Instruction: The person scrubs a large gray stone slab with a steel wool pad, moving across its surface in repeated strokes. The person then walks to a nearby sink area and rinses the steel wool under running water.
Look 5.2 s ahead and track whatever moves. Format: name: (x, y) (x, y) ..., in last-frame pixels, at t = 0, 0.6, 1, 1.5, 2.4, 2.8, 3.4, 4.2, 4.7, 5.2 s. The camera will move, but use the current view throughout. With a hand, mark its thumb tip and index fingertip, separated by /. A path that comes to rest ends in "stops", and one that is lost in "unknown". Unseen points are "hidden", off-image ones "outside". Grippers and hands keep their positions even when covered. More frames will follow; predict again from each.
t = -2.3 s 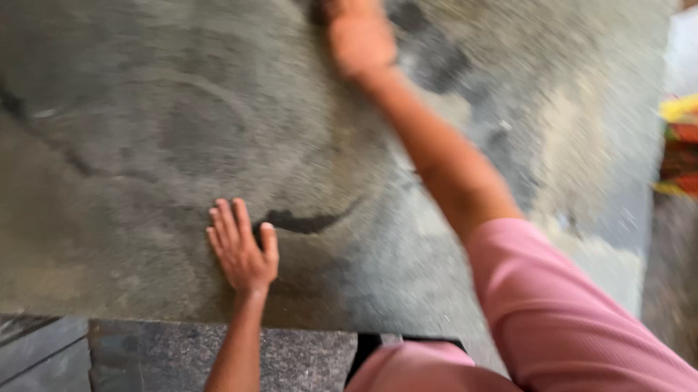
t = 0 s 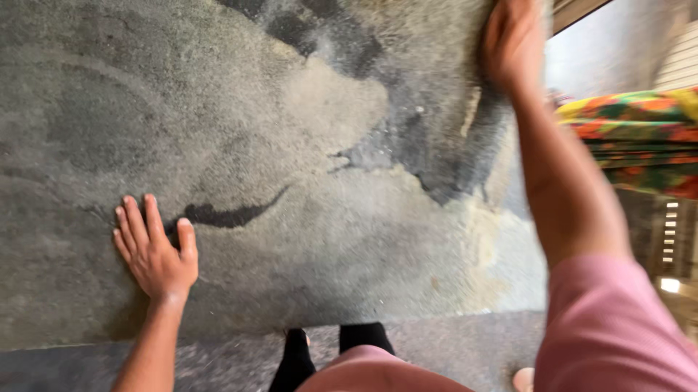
steel wool pad: hidden (400, 209) (390, 73) (113, 131) (345, 237) (267, 207) (273, 126) outside hidden hidden
left hand: (185, 220)/(148, 195) (174, 230)/(137, 204) (178, 223)/(141, 196) (178, 223)/(142, 194) (9, 244)/outside outside outside outside outside outside

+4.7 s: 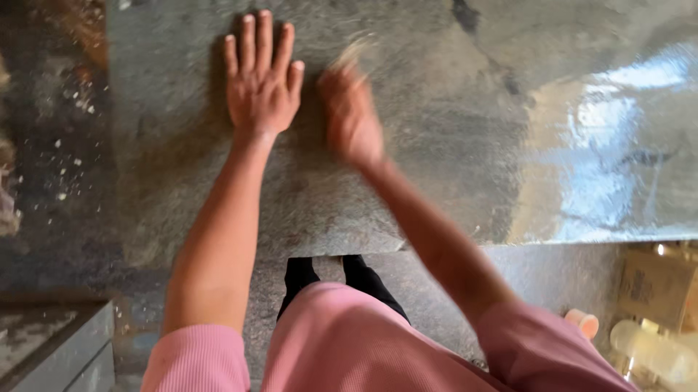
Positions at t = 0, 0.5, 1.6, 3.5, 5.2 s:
left hand: (302, 64)/(289, 26) (303, 62)/(291, 25) (341, 66)/(298, 46) (394, 91)/(359, 68) (444, 3)/outside

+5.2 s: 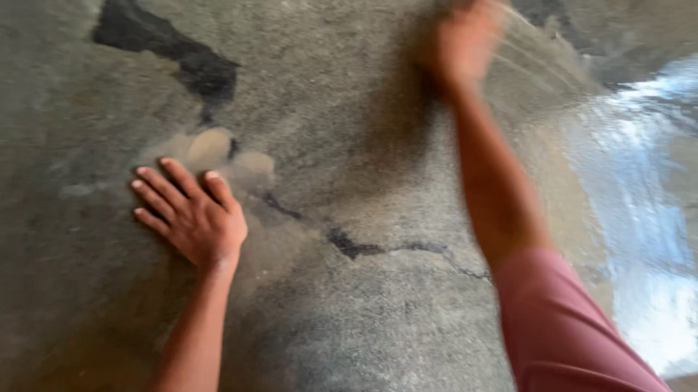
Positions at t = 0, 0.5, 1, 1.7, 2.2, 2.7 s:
right hand: (509, 33)/(527, 13) (324, 15)/outside unknown

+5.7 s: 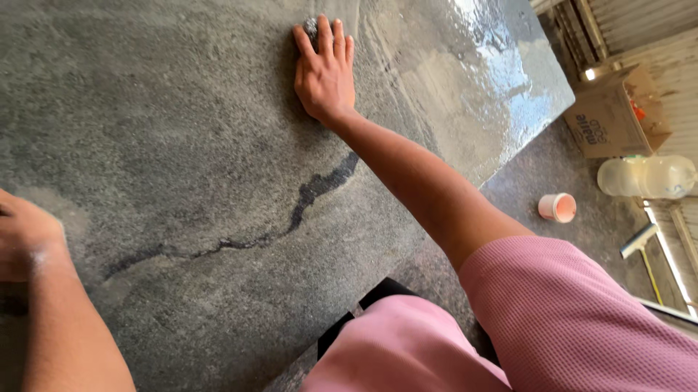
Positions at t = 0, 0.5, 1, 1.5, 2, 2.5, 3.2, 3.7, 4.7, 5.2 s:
steel wool pad: (312, 28) (311, 30) (312, 33) (315, 30) (318, 29) (316, 29) (127, 5) outside hidden hidden
left hand: outside/(10, 218) (7, 199)/(30, 199) (50, 195)/(23, 216) (151, 191)/(76, 183) (148, 192)/(80, 184) (147, 192)/(78, 185) (151, 195)/(86, 186) (144, 190)/(81, 181) (145, 192)/(83, 186) (142, 199)/(86, 193)
right hand: (308, 58)/(301, 26) (302, 57)/(299, 21) (302, 62)/(300, 27) (307, 59)/(303, 25) (307, 57)/(304, 24) (305, 52)/(302, 21) (131, 35)/outside outside outside outside

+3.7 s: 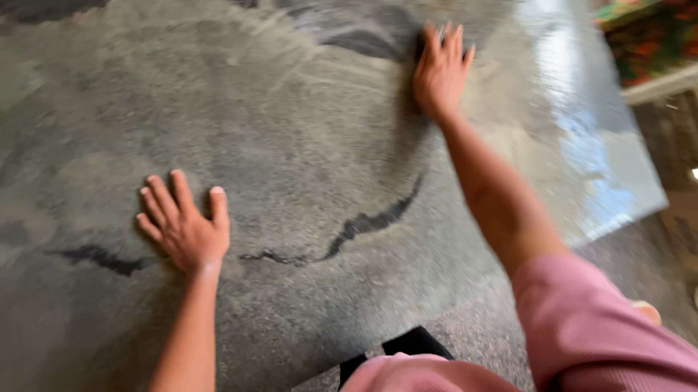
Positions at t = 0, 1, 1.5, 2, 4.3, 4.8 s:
steel wool pad: (441, 36) hidden hidden hidden hidden (606, 151)
left hand: (216, 191)/(174, 173) (216, 193)/(174, 176) (212, 198)/(175, 183) (210, 198)/(172, 181) (257, 197)/(228, 198) unknown
right hand: (429, 49)/(430, 21) outside outside unknown

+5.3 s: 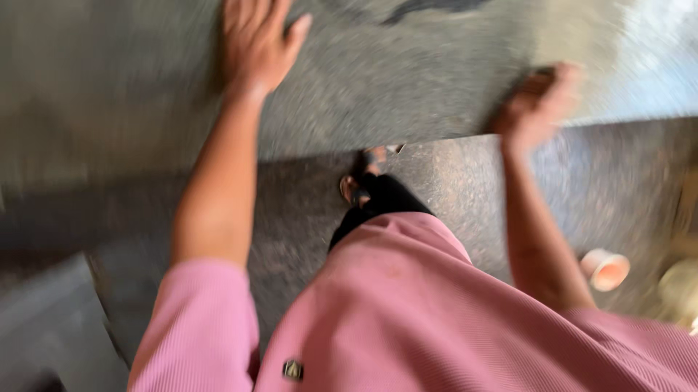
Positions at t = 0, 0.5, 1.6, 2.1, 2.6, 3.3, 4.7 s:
steel wool pad: (542, 75) (442, 72) (243, 102) (241, 102) (240, 98) (239, 99) (21, 129)
left hand: (311, 35)/outside (281, 16)/outside outside outside (59, 0)/outside outside outside
right hand: (537, 96)/(565, 71) (426, 70)/(444, 58) (220, 93)/(236, 83) (220, 95)/(236, 84) (220, 96)/(234, 82) (218, 95)/(232, 81) (12, 133)/(16, 116)

